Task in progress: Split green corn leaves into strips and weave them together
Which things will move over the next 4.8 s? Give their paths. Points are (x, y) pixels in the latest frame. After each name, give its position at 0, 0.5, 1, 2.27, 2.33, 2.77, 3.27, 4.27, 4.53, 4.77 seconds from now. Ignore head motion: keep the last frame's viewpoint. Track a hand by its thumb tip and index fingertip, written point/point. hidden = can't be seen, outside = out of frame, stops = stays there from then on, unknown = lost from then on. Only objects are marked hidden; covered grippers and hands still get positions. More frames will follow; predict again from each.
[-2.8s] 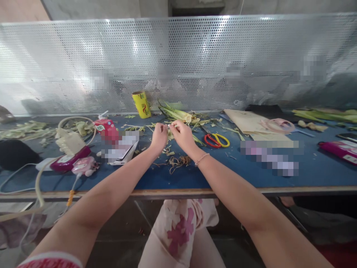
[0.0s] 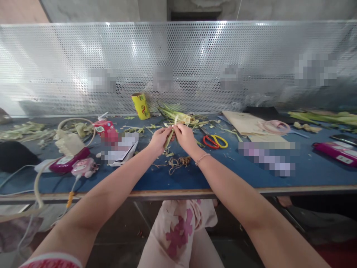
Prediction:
left hand: (172, 125)/(172, 131) (168, 129)/(167, 133) (163, 124)/(161, 129) (163, 123)/(162, 128) (164, 123)/(163, 127) (172, 127)/(172, 124) (173, 128)/(170, 133) (171, 137)/(168, 139) (172, 136)/(171, 139) (174, 135)/(173, 138)
right hand: (173, 126)/(177, 134) (169, 130)/(174, 139) (168, 127)/(177, 138) (175, 124)/(173, 130) (177, 123)/(175, 129) (179, 122)/(179, 128) (174, 125)/(175, 131) (170, 135)/(168, 138) (172, 132)/(171, 135) (174, 131)/(172, 132)

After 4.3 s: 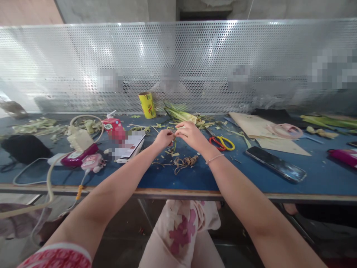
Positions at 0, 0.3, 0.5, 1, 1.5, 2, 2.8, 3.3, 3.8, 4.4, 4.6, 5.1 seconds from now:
pale green woven corn leaf strips: (175, 135) (177, 133) (178, 130) (180, 130) (179, 129) (178, 129) (179, 131) (176, 128) (176, 127) (179, 130) stops
left hand: (177, 136)/(174, 138) (178, 136)/(177, 138) (180, 134)/(179, 137) (180, 131)/(175, 135) (180, 133)/(175, 134) (183, 134)/(178, 134) (181, 131)/(179, 133) (172, 127)/(172, 126) (175, 122)/(171, 129) (180, 132)/(180, 134) (181, 133)/(180, 135) (177, 128)/(173, 130)
right hand: (177, 134)/(175, 137) (178, 131)/(177, 134) (180, 130)/(179, 131) (182, 127)/(180, 134) (182, 129)/(182, 129) (180, 131)/(177, 130) (182, 129)/(178, 124) (183, 131)/(180, 128) (178, 130)/(178, 130) (181, 127)/(179, 129) (180, 128)/(180, 131) (184, 129)/(186, 124)

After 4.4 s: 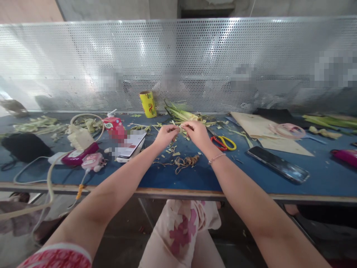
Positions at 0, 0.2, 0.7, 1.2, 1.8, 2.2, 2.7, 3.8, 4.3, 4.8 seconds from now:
left hand: (181, 131)/(181, 134) (182, 133)/(180, 135) (178, 127)/(174, 129) (184, 139)/(181, 141) (183, 133)/(178, 139) (186, 135)/(181, 140) (184, 134)/(180, 133) (181, 131)/(178, 131) (182, 131)/(180, 128) (182, 131)/(182, 128)
right hand: (182, 126)/(180, 129) (181, 127)/(181, 130) (185, 128)/(187, 123) (179, 131)/(178, 129) (184, 124)/(185, 130) (181, 129)/(183, 129) (181, 130)/(182, 130) (182, 132)/(185, 128) stops

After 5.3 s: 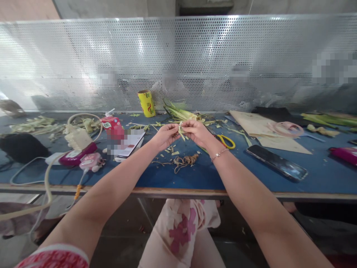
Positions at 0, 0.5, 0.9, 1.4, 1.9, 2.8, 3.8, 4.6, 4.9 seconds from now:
left hand: (181, 128)/(181, 127) (181, 128)/(180, 125) (182, 127)/(179, 127) (182, 126)/(177, 129) (183, 128)/(178, 132) (180, 127)/(176, 129) (177, 126)/(174, 126) (172, 119)/(169, 123) (171, 119)/(168, 123)
right hand: (181, 129)/(182, 125) (181, 127)/(184, 124) (181, 128)/(183, 126) (180, 125)/(183, 125) (182, 120)/(182, 129) (181, 121)/(182, 127) (180, 119)/(180, 125) (182, 118)/(183, 122) (185, 116)/(184, 122)

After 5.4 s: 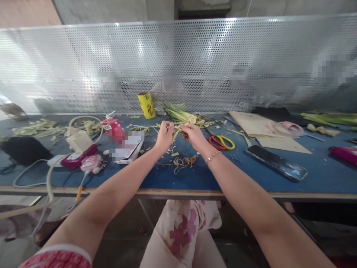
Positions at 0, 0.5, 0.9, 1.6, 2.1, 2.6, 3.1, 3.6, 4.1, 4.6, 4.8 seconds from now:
left hand: (173, 123)/(171, 127) (177, 125)/(177, 129) (177, 129)/(174, 131) (177, 128)/(174, 131) (178, 125)/(175, 128) (179, 124)/(175, 128) (175, 127)/(180, 130) (179, 134)/(178, 131) (176, 131)/(177, 133) (180, 129)/(177, 133) (181, 128)/(177, 132)
right hand: (179, 123)/(182, 131) (178, 125)/(176, 129) (182, 126)/(184, 135) (177, 124)/(182, 133) (179, 120)/(184, 131) (179, 121)/(179, 128) (183, 124)/(185, 128) (184, 125)/(189, 130) (177, 129)/(180, 128) (179, 125)/(182, 127) (179, 123)/(183, 127)

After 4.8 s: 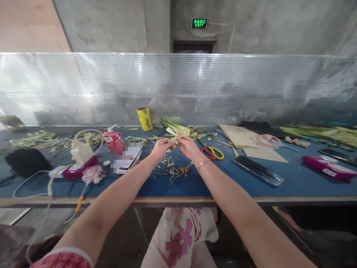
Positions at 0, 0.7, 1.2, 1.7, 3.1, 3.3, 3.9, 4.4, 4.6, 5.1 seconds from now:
left hand: (177, 141)/(174, 145) (176, 142)/(175, 145) (176, 142)/(175, 144) (175, 142)/(174, 139) (175, 139)/(173, 139) (175, 140)/(174, 139) (177, 144)/(175, 141) (175, 146)/(175, 142) (172, 140)/(169, 136) (170, 138)/(171, 137)
right hand: (175, 137)/(179, 140) (173, 141)/(174, 143) (173, 139)/(174, 140) (176, 138)/(176, 136) (171, 145)/(173, 142) (171, 144)/(173, 139) (177, 136)/(178, 138) (178, 135)/(182, 140) (179, 134)/(182, 139) (171, 144)/(171, 145)

